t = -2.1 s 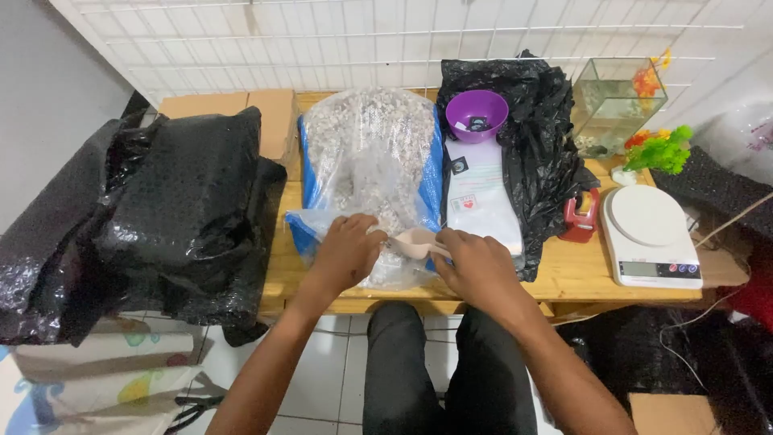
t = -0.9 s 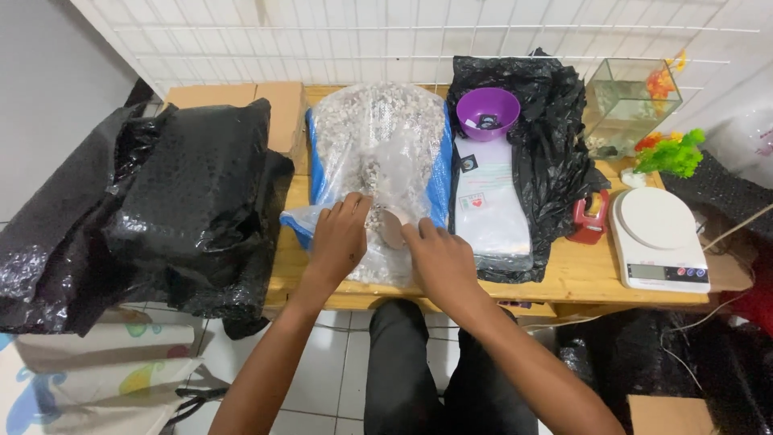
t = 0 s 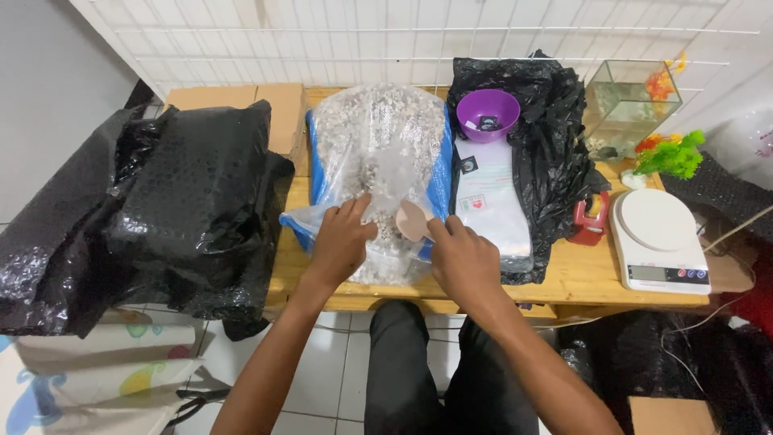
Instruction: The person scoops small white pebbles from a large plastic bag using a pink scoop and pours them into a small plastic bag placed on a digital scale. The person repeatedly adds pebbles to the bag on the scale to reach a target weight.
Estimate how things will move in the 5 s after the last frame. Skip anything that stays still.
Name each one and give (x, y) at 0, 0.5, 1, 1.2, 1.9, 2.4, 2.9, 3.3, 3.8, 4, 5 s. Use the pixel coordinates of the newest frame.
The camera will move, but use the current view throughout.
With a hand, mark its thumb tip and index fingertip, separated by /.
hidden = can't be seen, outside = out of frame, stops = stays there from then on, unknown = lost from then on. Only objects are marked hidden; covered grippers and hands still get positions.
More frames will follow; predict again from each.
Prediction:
pink plastic scoop: (413, 222) (397, 237) (384, 225) (381, 226) (384, 230) stops
small clear plastic bag: (390, 179) (389, 182) (388, 180) (387, 179) (389, 185) (417, 170) (511, 160) (622, 154) (732, 182) stops
left hand: (359, 238)/(369, 235) (369, 229)/(370, 206) (358, 234)/(376, 210) (359, 234)/(375, 211) (381, 201)/(363, 199) (413, 130)/(406, 156) (505, 100)/(496, 120) (604, 104)/(599, 121) (745, 118)/(747, 130) outside outside
right hand: (442, 246)/(433, 235) (422, 259)/(416, 247) (400, 244)/(395, 238) (396, 245)/(391, 235) (396, 243)/(403, 231) (427, 141)/(448, 108) (589, 106)/(595, 113) (735, 114)/(751, 117) outside outside outside

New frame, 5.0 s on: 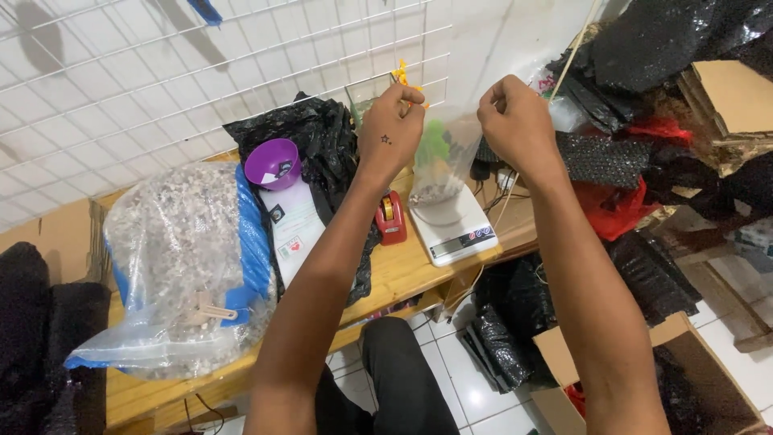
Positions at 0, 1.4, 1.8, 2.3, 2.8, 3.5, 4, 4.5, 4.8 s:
pink plastic scoop: (208, 309) (208, 309) (208, 309) (208, 309) (208, 309) (208, 309) (198, 311) (189, 306) (186, 307)
left hand: (413, 109)/(425, 107) (416, 126)/(420, 109) (422, 125)/(424, 118) (434, 115)/(422, 113) (362, 182)/(361, 148) (170, 311)/(168, 300) (183, 330)/(188, 326) (156, 328)/(148, 309) (146, 332)/(141, 309)
right hand: (490, 107)/(488, 113) (482, 112)/(474, 104) (470, 105)/(474, 109) (465, 101)/(479, 91) (473, 84)/(476, 65) (223, 292)/(213, 285) (230, 319)/(229, 306) (220, 320)/(223, 307) (214, 321)/(216, 308)

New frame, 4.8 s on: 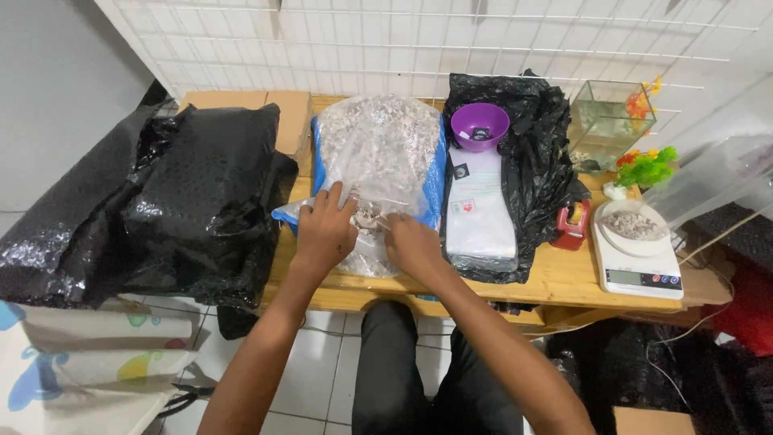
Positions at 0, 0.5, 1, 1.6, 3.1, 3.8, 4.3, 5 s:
pink plastic scoop: (371, 216) (366, 216) (366, 220) (371, 219) (373, 217) (375, 215) (381, 219) (391, 238)
left hand: (342, 221)/(351, 200) (345, 224)/(354, 203) (348, 224)/(355, 206) (348, 221)/(356, 204) (356, 223)/(360, 200) (358, 224)/(363, 202) (360, 220)/(367, 204) (361, 228)/(372, 220)
right hand: (390, 239)/(391, 228) (382, 230)/(383, 221) (366, 225)/(376, 215) (374, 226)/(385, 219) (387, 235)/(390, 223) (389, 234)/(390, 222) (393, 235)/(399, 220) (410, 260)/(414, 242)

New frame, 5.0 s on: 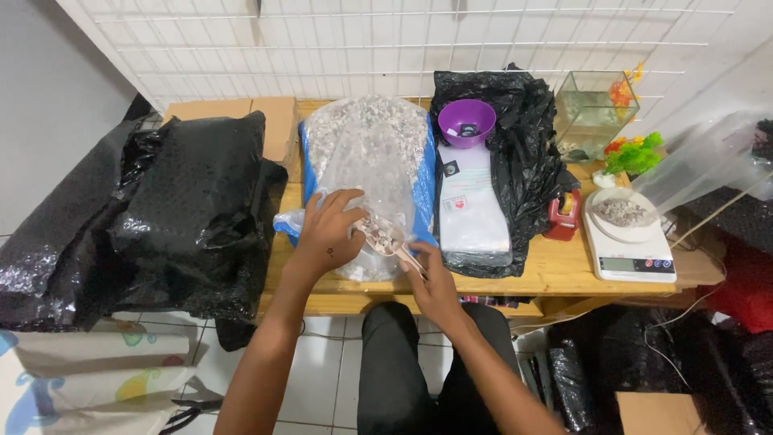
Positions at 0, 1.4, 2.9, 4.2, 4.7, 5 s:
pink plastic scoop: (385, 239) (396, 234) (510, 245) outside outside (719, 263)
left hand: (354, 231)/(365, 222) (369, 253)/(372, 252) (412, 221)/(429, 210) (644, 283)/(652, 271) (698, 220)/(666, 177) (702, 156)/(685, 150)
right hand: (405, 260)/(408, 242) (420, 262)/(423, 247) (544, 285)/(545, 262) outside outside (719, 300)/(735, 289)

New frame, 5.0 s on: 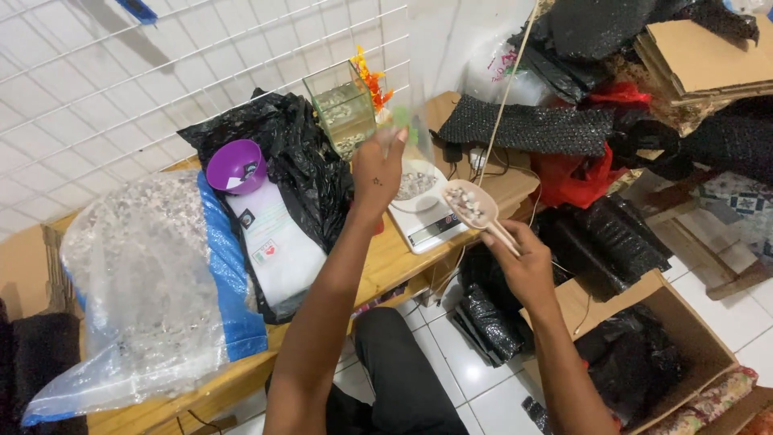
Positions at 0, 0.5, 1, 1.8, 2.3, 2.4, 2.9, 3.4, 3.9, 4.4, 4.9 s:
pink plastic scoop: (472, 207) (437, 204) (434, 204) (449, 193) (486, 190) (489, 191) (495, 193) (490, 191) stops
small clear plastic bag: (411, 151) (353, 121) (311, 130) (343, 138) (420, 122) (423, 118) (416, 138) (416, 151) stops
left hand: (404, 129)/(399, 124) (336, 98)/(345, 105) (291, 115)/(301, 125) (337, 118)/(340, 126) (420, 92)/(422, 108) (421, 91)/(427, 105) (413, 114)/(417, 118) (429, 113)/(414, 80) (423, 115)/(426, 105) (398, 117)/(413, 118) (416, 109)/(422, 103)
right hand: (484, 239)/(492, 223) (457, 231)/(459, 218) (456, 229)/(457, 218) (459, 223)/(467, 209) (497, 223)/(504, 213) (501, 225)/(507, 214) (505, 223)/(514, 216) (502, 225)/(508, 215) (502, 223)/(509, 212) stops

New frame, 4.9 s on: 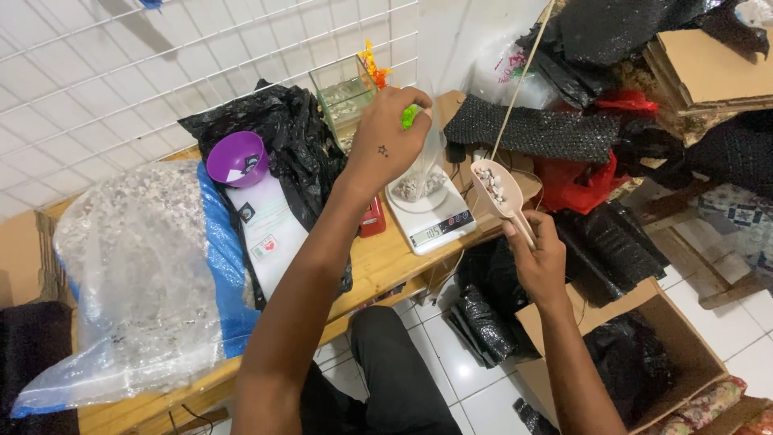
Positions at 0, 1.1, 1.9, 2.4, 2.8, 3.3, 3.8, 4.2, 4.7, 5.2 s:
pink plastic scoop: (499, 190) (497, 187) (455, 122) (451, 124) (449, 123) (447, 119) (446, 98) (473, 80) (485, 36) (459, 50)
left hand: (427, 110)/(433, 104) (416, 126)/(426, 111) (437, 136)/(411, 107) (436, 149)/(418, 102) (427, 141)/(422, 97) (423, 127)/(423, 93) (422, 116)/(422, 89) (431, 99)/(435, 88) (425, 103)/(419, 86) (401, 130)/(395, 98)
right hand: (509, 225)/(519, 217) (509, 224)/(519, 213) (485, 158)/(496, 138) (487, 150)/(488, 127) (489, 144)/(488, 122) (506, 109)/(481, 109) (511, 96)/(494, 99) (525, 90)/(524, 80) (519, 95)/(544, 84) (483, 103)/(509, 95)

